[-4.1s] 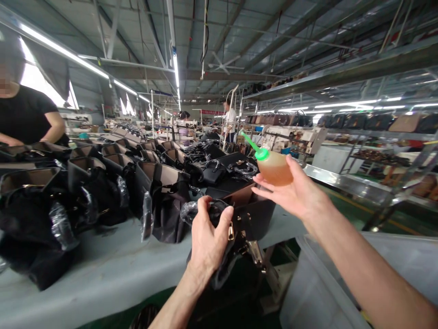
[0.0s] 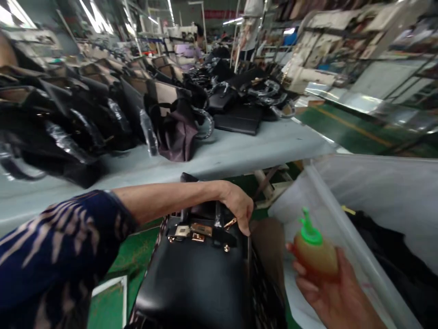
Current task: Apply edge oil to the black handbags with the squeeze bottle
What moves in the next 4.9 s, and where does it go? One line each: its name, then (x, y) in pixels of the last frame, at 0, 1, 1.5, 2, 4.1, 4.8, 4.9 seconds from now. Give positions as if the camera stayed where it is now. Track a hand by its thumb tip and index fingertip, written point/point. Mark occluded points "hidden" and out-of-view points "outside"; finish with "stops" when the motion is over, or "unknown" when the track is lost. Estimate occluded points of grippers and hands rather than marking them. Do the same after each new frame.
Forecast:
squeeze bottle with green nozzle: (316, 256) (374, 239) (417, 227) (335, 169) (409, 133) (395, 116) (394, 116)
black handbag with gold clasps: (198, 270) (215, 239) (257, 173) (248, 169) (239, 162) stops
left hand: (247, 238)/(239, 231) (254, 212)/(253, 212) (300, 125)/(299, 126) (285, 136)/(280, 134) (271, 129)/(268, 126) stops

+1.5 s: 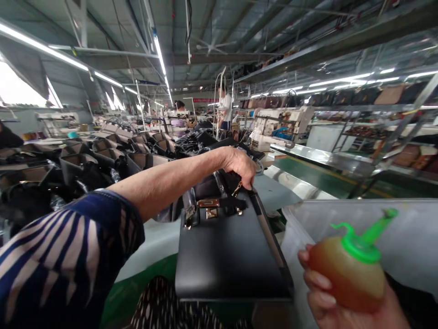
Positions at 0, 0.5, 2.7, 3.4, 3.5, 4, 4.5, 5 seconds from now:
squeeze bottle with green nozzle: (348, 272) (290, 222) (312, 194) (294, 187) (293, 187) (297, 191) stops
black handbag with gold clasps: (226, 233) (224, 227) (215, 222) stops
left hand: (248, 192)/(247, 193) (249, 195)/(244, 195) (237, 191)/(234, 188) stops
right hand: (354, 258)/(314, 250) (298, 216)/(279, 213) (308, 197)/(321, 180) (293, 192)/(302, 171) (293, 193)/(302, 171) (295, 199)/(303, 177) (294, 198)/(303, 176) (292, 199)/(300, 178)

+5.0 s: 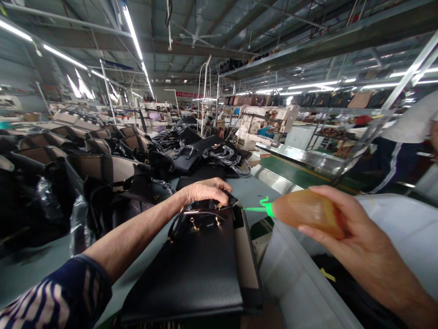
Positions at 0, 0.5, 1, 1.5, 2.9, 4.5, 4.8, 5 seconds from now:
squeeze bottle with green nozzle: (305, 212) (301, 209) (308, 216) (316, 227) hidden (331, 251) (372, 259) (383, 248)
black handbag with gold clasps: (195, 253) (199, 258) (200, 260) (202, 259) (202, 261) (204, 260) (211, 256) (222, 226)
left hand: (226, 206)/(223, 203) (227, 208)/(226, 206) (228, 209)/(228, 207) (229, 208)/(227, 208) (229, 209)/(228, 207) (230, 210)/(228, 208) (227, 200)/(232, 201) (234, 180)/(240, 183)
right hand: (302, 224)/(309, 193) (294, 218)/(299, 189) (302, 224)/(303, 192) (310, 239)/(309, 202) unknown

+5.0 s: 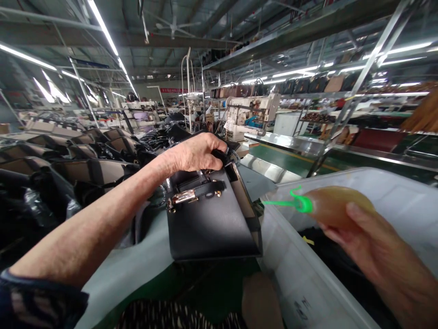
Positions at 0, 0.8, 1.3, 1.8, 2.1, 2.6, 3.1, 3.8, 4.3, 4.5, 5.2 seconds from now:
squeeze bottle with green nozzle: (335, 207) (288, 211) (278, 205) (275, 208) (275, 209) (275, 211) (277, 216) (278, 224) (279, 225) (278, 226) (281, 228)
black handbag with gold clasps: (209, 208) (200, 183) (198, 187) (196, 190) (194, 193) (193, 200) (191, 206) (189, 213) (189, 227) (191, 230) (194, 237)
left hand: (216, 167)/(222, 170) (224, 186)/(228, 187) (222, 191)/(226, 195) (220, 200)/(226, 204) (221, 207)/(226, 210) (223, 214)/(225, 218) (221, 224)/(223, 229) (221, 232)/(218, 241) (213, 261)/(217, 266) (209, 269)/(217, 275) (205, 278)/(212, 283)
right hand: (338, 202)/(329, 191) (292, 211)/(295, 201) (277, 209)/(289, 193) (270, 213)/(281, 195) (270, 215)/(280, 195) (270, 217)/(280, 197) (272, 221)/(282, 201) (274, 230)/(283, 208) (276, 231)/(284, 210) (275, 232)/(283, 212) (281, 230)/(284, 213)

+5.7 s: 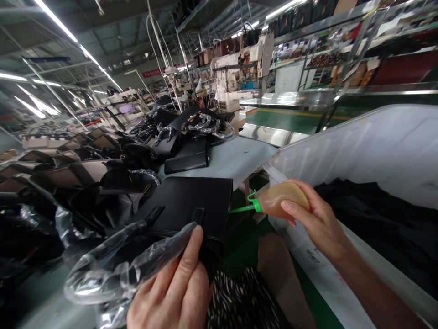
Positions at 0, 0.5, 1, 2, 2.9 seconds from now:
squeeze bottle with green nozzle: (282, 200) (284, 208) (285, 218) (283, 204) (290, 226)
left hand: (194, 265)/(201, 262) (194, 272)/(198, 272) (198, 274)/(199, 275) (195, 274)/(198, 277) (194, 277)/(197, 278)
right hand: (282, 199)/(284, 186) (285, 206)/(283, 194) (287, 217)/(283, 203) (283, 203)/(290, 189) (291, 231)/(292, 207)

